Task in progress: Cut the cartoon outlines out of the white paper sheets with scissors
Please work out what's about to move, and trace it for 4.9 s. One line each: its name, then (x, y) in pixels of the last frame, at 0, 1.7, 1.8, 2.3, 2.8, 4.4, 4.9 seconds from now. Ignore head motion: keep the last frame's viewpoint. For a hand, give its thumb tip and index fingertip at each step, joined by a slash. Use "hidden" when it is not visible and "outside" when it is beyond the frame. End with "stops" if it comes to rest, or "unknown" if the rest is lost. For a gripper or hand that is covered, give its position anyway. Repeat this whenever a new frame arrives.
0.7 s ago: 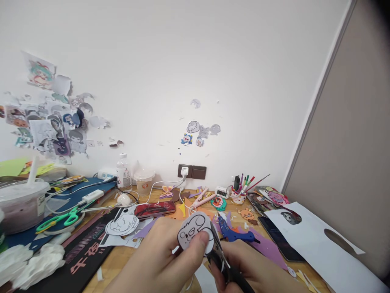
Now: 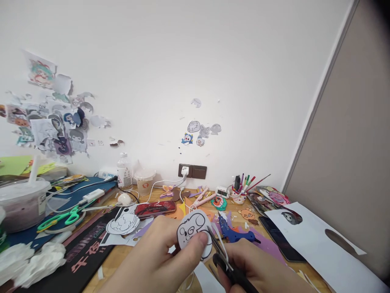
white paper cartoon cutout: (194, 233) (207, 223) (207, 223) (209, 223) (210, 225) (208, 230) (210, 234)
left hand: (199, 230)/(187, 260) (205, 223)/(194, 252) (205, 223)/(193, 252) (205, 223)/(194, 253) (204, 227)/(190, 255) (202, 226)/(186, 253) (201, 226)/(185, 261)
right hand: outside/(236, 291) (209, 286)/(214, 280) (210, 288)/(215, 280) outside outside/(226, 286) (222, 292)/(231, 287) unknown

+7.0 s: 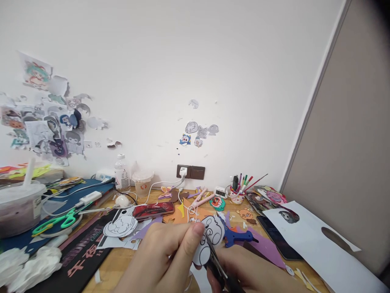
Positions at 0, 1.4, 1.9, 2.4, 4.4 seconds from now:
white paper cartoon cutout: (208, 238) hidden hidden (213, 235) (220, 241)

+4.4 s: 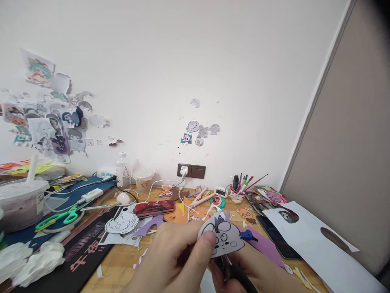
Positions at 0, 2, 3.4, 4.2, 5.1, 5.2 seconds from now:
white paper cartoon cutout: (222, 238) (220, 236) (217, 248) (217, 234) (218, 241) (218, 241)
left hand: (211, 233)/(220, 275) (208, 228)/(212, 251) (207, 235)/(208, 277) (211, 222)/(212, 248) (216, 223)/(220, 266) (216, 224)/(219, 267)
right hand: outside/(217, 281) (211, 290)/(209, 283) outside/(226, 287) outside/(219, 280) outside/(209, 278) outside/(203, 277)

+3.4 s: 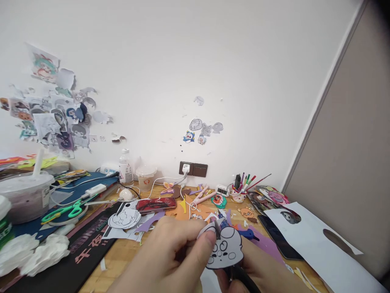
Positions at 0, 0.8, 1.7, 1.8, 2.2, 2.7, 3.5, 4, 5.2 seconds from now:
white paper cartoon cutout: (222, 246) (222, 232) (223, 240) (223, 239) (224, 239) (221, 240) (213, 244) (210, 244) (201, 244)
black-handled scissors: (230, 271) (228, 258) (234, 265) (234, 266) (234, 265) (235, 264) (230, 260) (229, 259) (225, 256)
left hand: (212, 233)/(213, 275) (216, 220)/(216, 246) (222, 221)/(225, 264) (222, 223)/(224, 265) (219, 225)/(216, 262) (218, 222)/(209, 252) (209, 221)/(193, 250) (207, 220)/(190, 249) (200, 217)/(184, 247)
right hand: (225, 292)/(230, 285) outside/(223, 278) outside/(213, 276) outside/(207, 274) outside/(208, 274) outside/(219, 286) outside/(230, 292) outside/(216, 288) outside

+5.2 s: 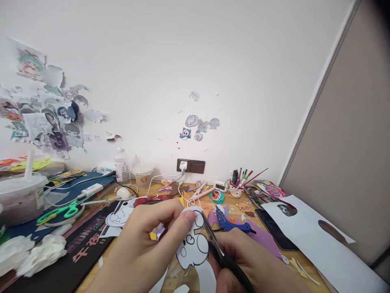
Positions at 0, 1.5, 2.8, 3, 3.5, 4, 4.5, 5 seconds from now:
white paper cartoon cutout: (192, 239) (196, 233) (191, 218) (191, 209) (196, 215) (193, 217) (189, 217) (188, 216)
black-handled scissors: (218, 251) (220, 247) (221, 244) (219, 241) (218, 244) stops
left hand: (191, 212)/(175, 243) (200, 215)/(197, 248) (199, 215)/(197, 224) (193, 208)/(197, 218) (196, 212)/(194, 239) (195, 214)/(198, 224) (192, 212)/(199, 223) (191, 208)/(191, 233)
right hand: outside/(205, 287) (204, 291)/(212, 276) (204, 292)/(226, 279) (200, 287)/(217, 274) outside/(213, 270) (215, 291)/(216, 273) outside/(215, 279) outside/(220, 282)

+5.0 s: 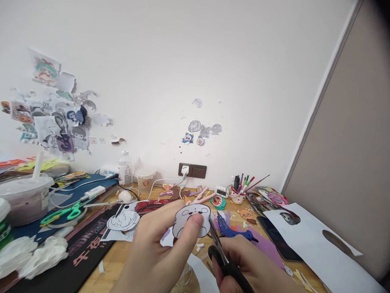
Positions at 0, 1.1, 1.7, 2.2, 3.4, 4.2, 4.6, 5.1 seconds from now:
white paper cartoon cutout: (192, 221) (204, 232) (215, 242) (226, 245) (207, 230) (197, 230) (197, 230) (202, 231)
black-handled scissors: (221, 253) (223, 255) (226, 259) (229, 268) (224, 255) (221, 255) stops
left hand: (195, 213)/(195, 238) (209, 227)/(208, 259) (209, 229)/(209, 267) (217, 238)/(246, 277) (204, 222)/(209, 239) (201, 219)/(198, 241) (199, 218)/(196, 240) (203, 221)/(201, 240)
right hand: outside/(223, 289) outside/(220, 278) (203, 292)/(217, 280) (205, 283)/(213, 268) (206, 271)/(210, 261) (208, 287)/(215, 284) outside/(216, 279) (210, 292)/(208, 279)

